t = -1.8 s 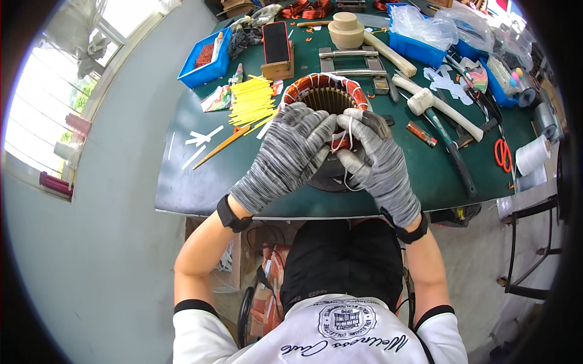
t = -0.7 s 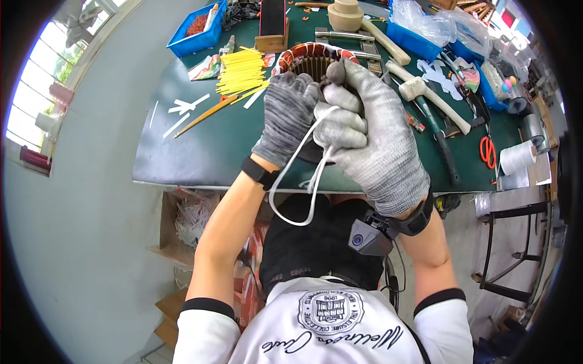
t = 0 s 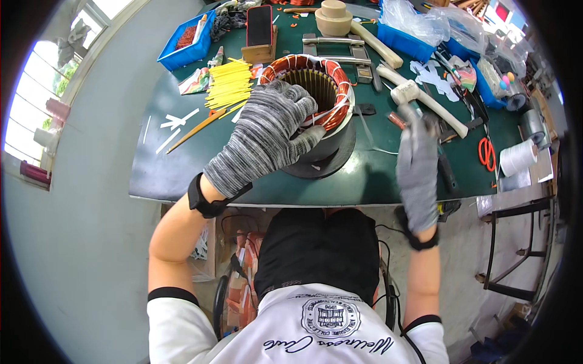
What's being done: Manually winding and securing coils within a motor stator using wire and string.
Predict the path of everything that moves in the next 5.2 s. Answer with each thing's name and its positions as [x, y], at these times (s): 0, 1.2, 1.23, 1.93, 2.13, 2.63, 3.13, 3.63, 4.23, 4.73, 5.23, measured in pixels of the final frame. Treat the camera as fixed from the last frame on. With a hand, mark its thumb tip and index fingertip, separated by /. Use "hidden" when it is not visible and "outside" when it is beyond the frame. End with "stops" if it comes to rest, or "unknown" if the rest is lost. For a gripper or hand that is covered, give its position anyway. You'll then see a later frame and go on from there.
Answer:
motor stator with copper windings: [312, 102] [312, 102] [312, 102] [320, 94] [319, 101] [306, 84] [316, 96] [310, 90] [312, 94] [313, 97] [311, 91]
white binding string: [367, 132] [328, 74] [316, 80] [322, 135] [328, 170] [312, 157] [361, 85] [338, 124] [351, 147] [338, 138] [332, 139]
left hand: [314, 130]/[309, 109] [325, 126]/[303, 56] [328, 122]/[304, 55] [301, 135]/[314, 92] [309, 135]/[316, 97] [299, 129]/[291, 106] [315, 128]/[316, 110] [318, 133]/[322, 103] [315, 127]/[323, 100] [322, 131]/[308, 57] [315, 128]/[318, 111]
right hand: [399, 132]/[403, 109] [337, 110]/[329, 83] [326, 95]/[316, 64] [317, 143]/[332, 122] [339, 166]/[322, 165] [319, 113]/[316, 125] [395, 100]/[389, 80] [342, 139]/[338, 107] [357, 148]/[376, 119] [349, 80]/[343, 55] [346, 154]/[342, 136]

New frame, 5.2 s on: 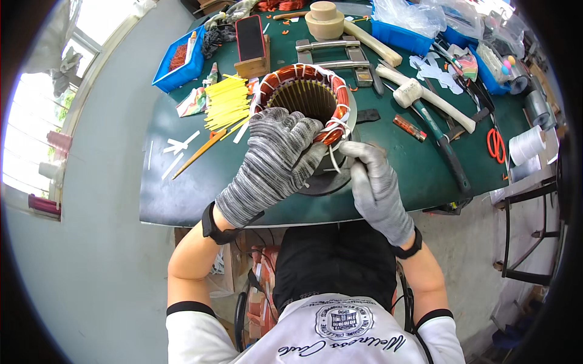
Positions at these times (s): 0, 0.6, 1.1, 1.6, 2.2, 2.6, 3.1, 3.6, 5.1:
motor stator with copper windings: [308, 107] [310, 108] [308, 110] [301, 121] [311, 114] [311, 113] [307, 114] [308, 114] [312, 115]
white binding string: [335, 157] [362, 177] [361, 199] [334, 209] [349, 134] [384, 134] [337, 149] [342, 146] [352, 138]
right hand: [351, 170]/[345, 152] [396, 217]/[394, 216] [365, 178]/[344, 183] [372, 120]/[359, 130] [386, 100]/[368, 117] [407, 129]/[398, 116] [348, 140]/[341, 122] [354, 135]/[356, 121] [356, 122]/[351, 104]

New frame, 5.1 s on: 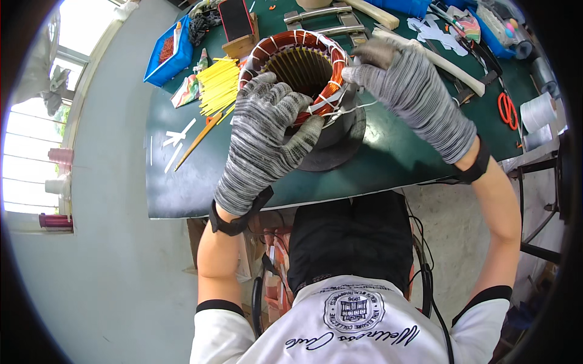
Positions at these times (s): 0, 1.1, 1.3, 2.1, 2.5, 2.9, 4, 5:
motor stator with copper windings: [302, 84] [294, 82] [299, 81] [312, 76] [303, 91] [306, 87] [314, 81] [300, 96]
white binding string: [351, 105] [349, 109] [365, 113] [377, 141] [377, 141] [377, 141] [377, 141] [366, 157]
red-orange lighter: [416, 93] [416, 93] [416, 93] [416, 93] [416, 93] [416, 93] [412, 90] [397, 92]
left hand: [314, 123]/[308, 106] [311, 122]/[306, 105] [318, 120]/[311, 104] [320, 114]/[315, 100] [281, 123]/[283, 103] [297, 124]/[297, 105] [310, 121]/[318, 78] [353, 90]/[349, 80]
right hand: [353, 86]/[345, 67] [381, 125]/[369, 93] [378, 105]/[370, 80] [500, 249]/[502, 237] [499, 166]/[504, 160] [516, 159]/[519, 152] [417, 88]/[417, 80] [395, 105]/[397, 89]

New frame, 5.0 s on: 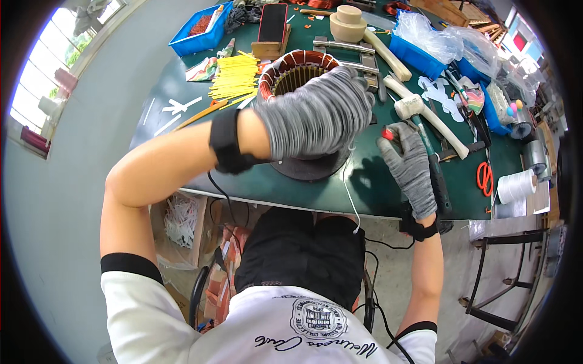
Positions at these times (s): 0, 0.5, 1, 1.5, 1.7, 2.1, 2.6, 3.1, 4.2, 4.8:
motor stator with copper windings: [302, 96] [302, 96] [302, 96] [302, 96] [302, 96] [302, 96] [302, 96] [302, 96] [313, 102] [318, 128]
white binding string: [346, 177] [386, 155] [385, 155] [386, 155] [386, 154] [310, 81] hidden hidden hidden hidden
red-orange lighter: [389, 135] [361, 133] [360, 132] [360, 132] [359, 132] [362, 131] [383, 102] [412, 128] [405, 220] [414, 183]
left hand: [354, 119]/[353, 110] [378, 125]/[378, 117] [378, 125]/[378, 117] [379, 127]/[378, 114] [381, 125]/[380, 113] [246, 76]/[254, 63] [116, 231]/[117, 229] [146, 172]/[137, 157] [280, 95]/[285, 62] [285, 139]/[269, 115]
right hand: [384, 144]/[390, 132] [348, 140]/[358, 114] [350, 142]/[355, 116] [350, 140]/[355, 112] [349, 139]/[353, 114] [345, 137]/[357, 119] [360, 105]/[387, 95] [406, 133]/[417, 128] [405, 214]/[408, 207] [408, 188]/[408, 195]

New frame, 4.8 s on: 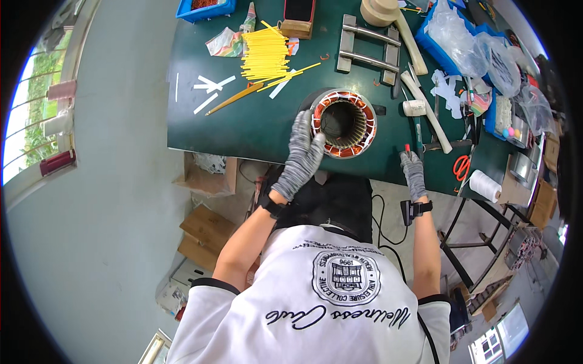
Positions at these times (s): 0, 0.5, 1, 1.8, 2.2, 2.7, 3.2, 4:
red-orange lighter: [407, 149] [442, 136] [446, 111] stops
white mallet with teal and black handle: [419, 136] [419, 136] [420, 135] [378, 135] [386, 151] [377, 107] [468, 42] [370, 154]
left hand: [318, 134]/[304, 110] [316, 131]/[312, 100] [311, 133]/[299, 108] [326, 132]/[324, 122] [333, 130]/[331, 122] [321, 132]/[319, 124] [326, 133]/[326, 128] [322, 129]/[326, 119]
right hand: [401, 153]/[400, 157] [436, 143]/[438, 136] [412, 152]/[421, 139] [426, 148]/[423, 136] [453, 147]/[456, 140] [441, 127]/[428, 116] [450, 131]/[447, 107] [446, 153]/[448, 133]

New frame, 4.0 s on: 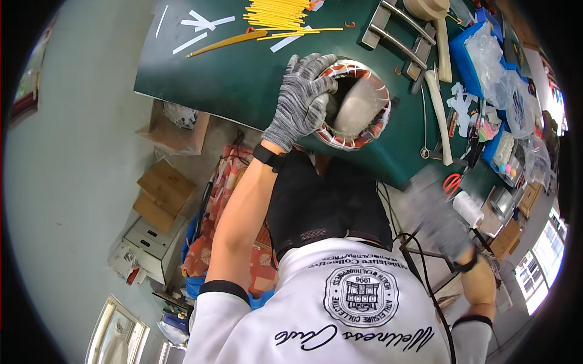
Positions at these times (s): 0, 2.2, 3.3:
white mallet with teal and black handle: [387, 150] [529, 100] [500, 64]
left hand: [327, 102]/[335, 92] [328, 104]/[331, 99] [310, 87]/[320, 80]
right hand: [460, 172]/[466, 152] [518, 115]/[523, 94] [495, 106]/[475, 82]

